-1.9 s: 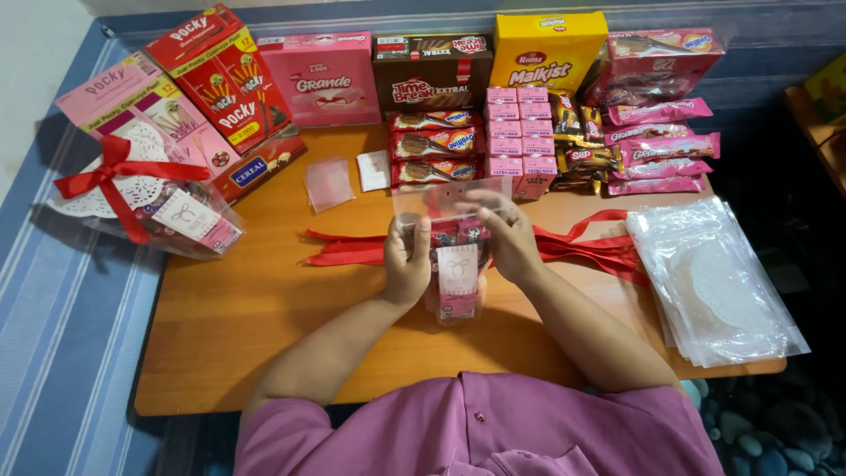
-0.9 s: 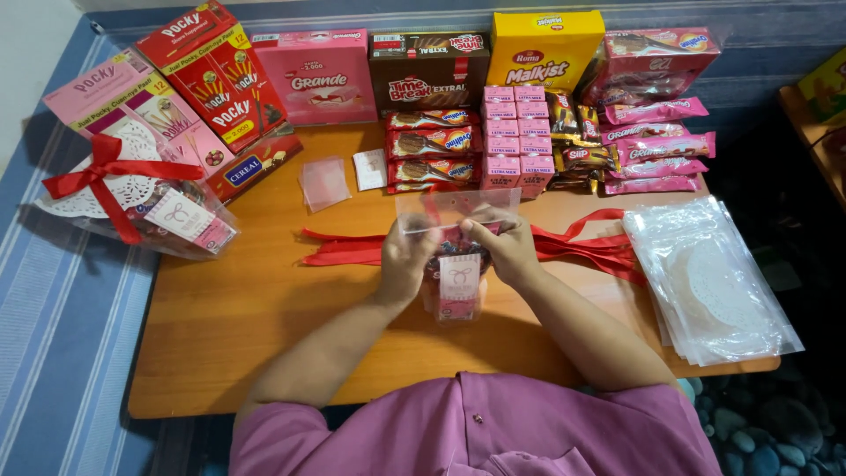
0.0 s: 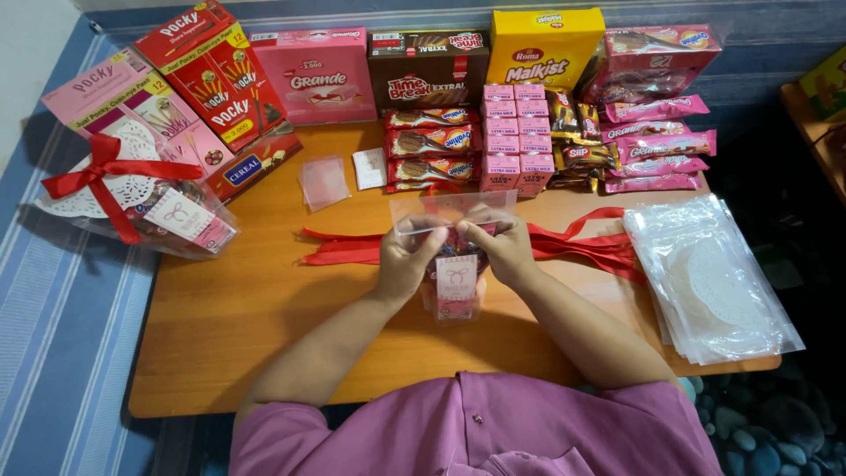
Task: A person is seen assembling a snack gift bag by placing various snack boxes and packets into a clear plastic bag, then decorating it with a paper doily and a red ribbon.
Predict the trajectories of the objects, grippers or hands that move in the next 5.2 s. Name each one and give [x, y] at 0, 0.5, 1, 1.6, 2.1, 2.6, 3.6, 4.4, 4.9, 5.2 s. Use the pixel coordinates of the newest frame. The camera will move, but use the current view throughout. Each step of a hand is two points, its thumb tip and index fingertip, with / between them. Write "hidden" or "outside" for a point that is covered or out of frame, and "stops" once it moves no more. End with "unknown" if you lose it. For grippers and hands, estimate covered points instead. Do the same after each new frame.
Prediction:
clear plastic bag of snacks with white label: [455, 257] [453, 254] [454, 254] [455, 254] [455, 252] [458, 250] [460, 228] [443, 219] stops
left hand: [449, 232]/[446, 225] [439, 228]/[435, 226] [432, 229]/[429, 227] [404, 228]/[408, 236] [402, 228]/[405, 239] [413, 244]/[414, 221] [452, 251]/[456, 241] [441, 257]/[432, 223] [447, 266]/[436, 229] [448, 268]/[437, 227]
right hand: [458, 217]/[460, 220] [457, 210]/[460, 215] [455, 210]/[459, 215] [457, 206]/[468, 224] [506, 198]/[501, 226] [509, 190]/[497, 217] [478, 247]/[485, 243] [466, 270]/[474, 234] [467, 272]/[478, 233] [478, 265]/[484, 229]

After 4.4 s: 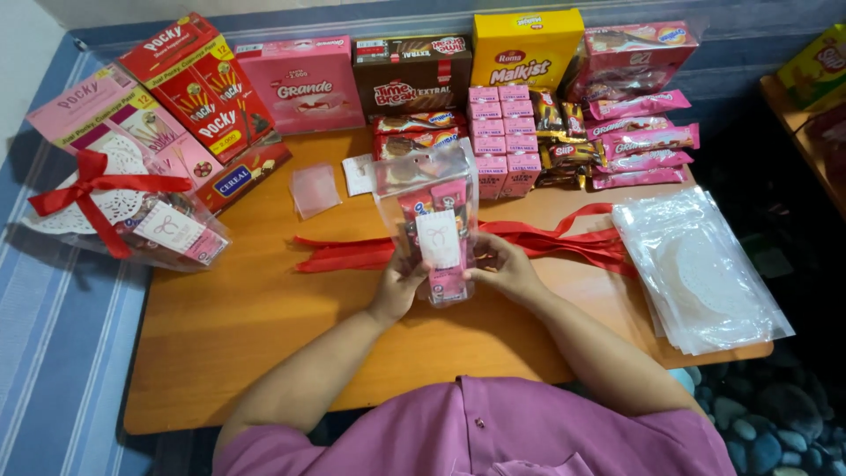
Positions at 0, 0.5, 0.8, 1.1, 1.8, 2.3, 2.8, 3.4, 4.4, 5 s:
clear plastic bag of snacks with white label: [435, 225] [431, 223] [434, 225] [435, 222] [439, 227] [441, 229] [445, 234] stops
folded white paper doily: [698, 271] [698, 271] [698, 271] [698, 271] [698, 271] [692, 259] [558, 122] [472, 151] [435, 178] [440, 193]
left hand: [434, 262]/[424, 229] [441, 271]/[429, 235] [442, 272]/[429, 232] [441, 277]/[429, 237] [444, 274]/[442, 244] [444, 278]/[437, 242] [448, 283]/[438, 240] [450, 286]/[441, 249] [448, 282]/[440, 240] [446, 285]/[438, 241]
right hand: [460, 274]/[467, 238] [462, 277]/[470, 237] [472, 269]/[476, 233] [578, 233]/[578, 217] [672, 286]/[702, 268] [697, 249]/[697, 245] [581, 128]/[579, 129] [497, 140]/[486, 147] [466, 215]/[462, 189] [451, 192]/[441, 165]

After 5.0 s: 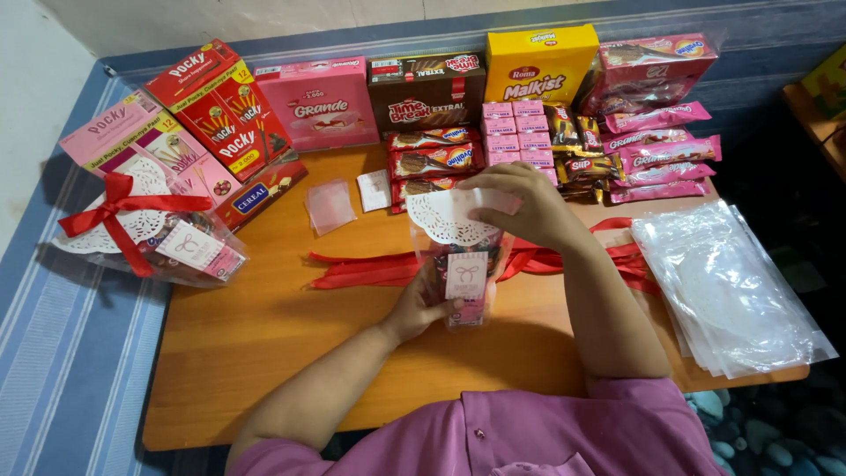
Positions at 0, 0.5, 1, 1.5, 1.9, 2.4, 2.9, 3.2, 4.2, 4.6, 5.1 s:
folded white paper doily: [457, 217] [458, 220] [454, 227] [460, 230] [460, 232] [464, 230] [463, 229] [461, 230] [459, 220] [467, 179] [462, 155]
left hand: [462, 305]/[454, 261] [465, 306]/[450, 255] [440, 218]/[429, 211] [445, 222]/[430, 216] [440, 226]/[426, 215] [434, 223]/[429, 219] [434, 224]/[429, 217] [433, 221]/[428, 214] [437, 227]/[424, 209] [446, 238]/[407, 200] [450, 235]/[422, 205]
right hand: [468, 215]/[458, 188] [468, 221]/[462, 194] [463, 229]/[461, 186] [485, 213]/[492, 202] [490, 207]/[494, 206] [499, 204]/[502, 204] [500, 203]/[503, 203] [483, 210]/[491, 209] [484, 224]/[483, 196] [489, 167]/[499, 146] [440, 167]/[471, 145]

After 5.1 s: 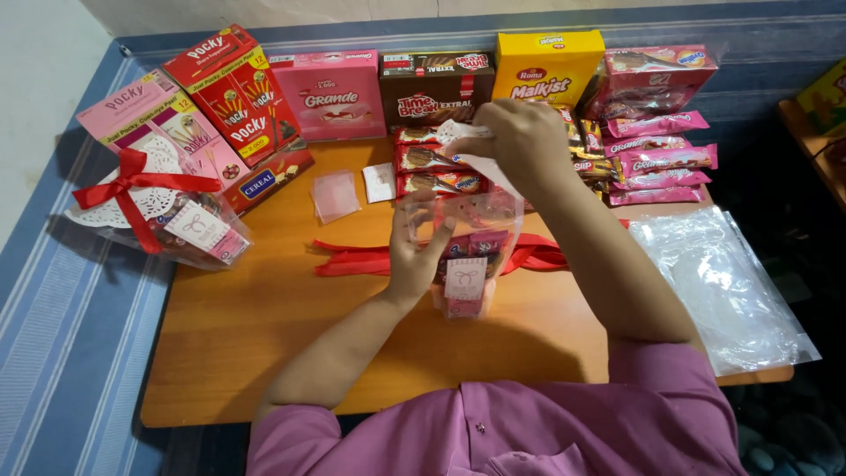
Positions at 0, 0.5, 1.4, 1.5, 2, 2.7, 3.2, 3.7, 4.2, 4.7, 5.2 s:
clear plastic bag of snacks with white label: [464, 254] [464, 254] [464, 256] [466, 256] [472, 262] [471, 264] [472, 261] [473, 261] [470, 258] [464, 257] [473, 279]
folded white paper doily: [471, 143] [454, 157] [463, 211] [463, 211] [468, 226] [468, 228] [468, 224] [466, 219] [466, 216] [460, 214] [467, 231]
left hand: [455, 221]/[429, 190] [447, 221]/[432, 213] [455, 230]/[423, 203] [456, 233]/[425, 200] [410, 234]/[413, 192] [441, 222]/[415, 206] [441, 223]/[413, 205] [455, 242]/[433, 216] [454, 237]/[443, 228] [451, 236]/[437, 217] [362, 207]/[338, 187]
right hand: [450, 153]/[481, 132] [426, 132]/[445, 122] [507, 171]/[528, 134] [514, 179]/[521, 150] [497, 206]/[514, 183] [497, 216]/[526, 189] [492, 226]/[533, 187] [499, 224]/[543, 177] [525, 228]/[524, 220] [512, 232]/[512, 226] [577, 148]/[578, 144]

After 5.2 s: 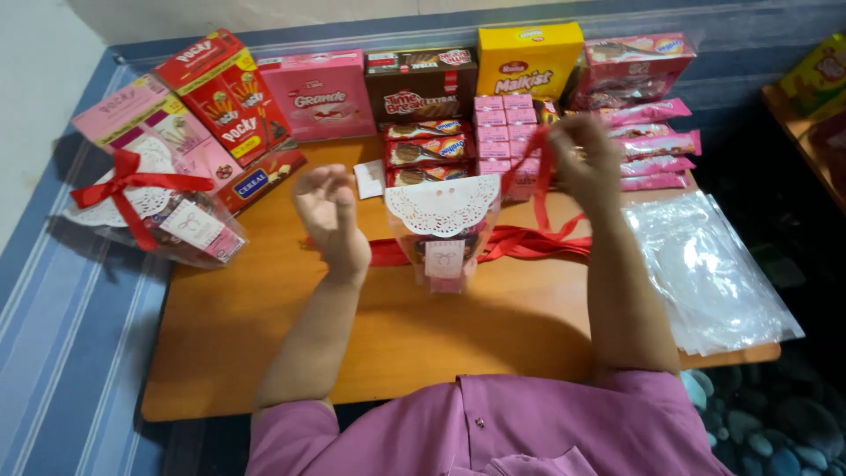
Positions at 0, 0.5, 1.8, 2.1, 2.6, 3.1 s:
red ribbon strip: [539, 172] [524, 274] [485, 277] stops
left hand: [346, 192]/[323, 174] [525, 324]/[532, 249] [457, 275]/[460, 261] [461, 262]/[463, 245] [461, 257]/[462, 245] [459, 247]/[461, 238]
right hand: [556, 131]/[557, 127] [527, 267]/[536, 264] [487, 271]/[486, 252] [490, 285]/[484, 240] [497, 245]/[492, 233] [477, 239]/[467, 228]

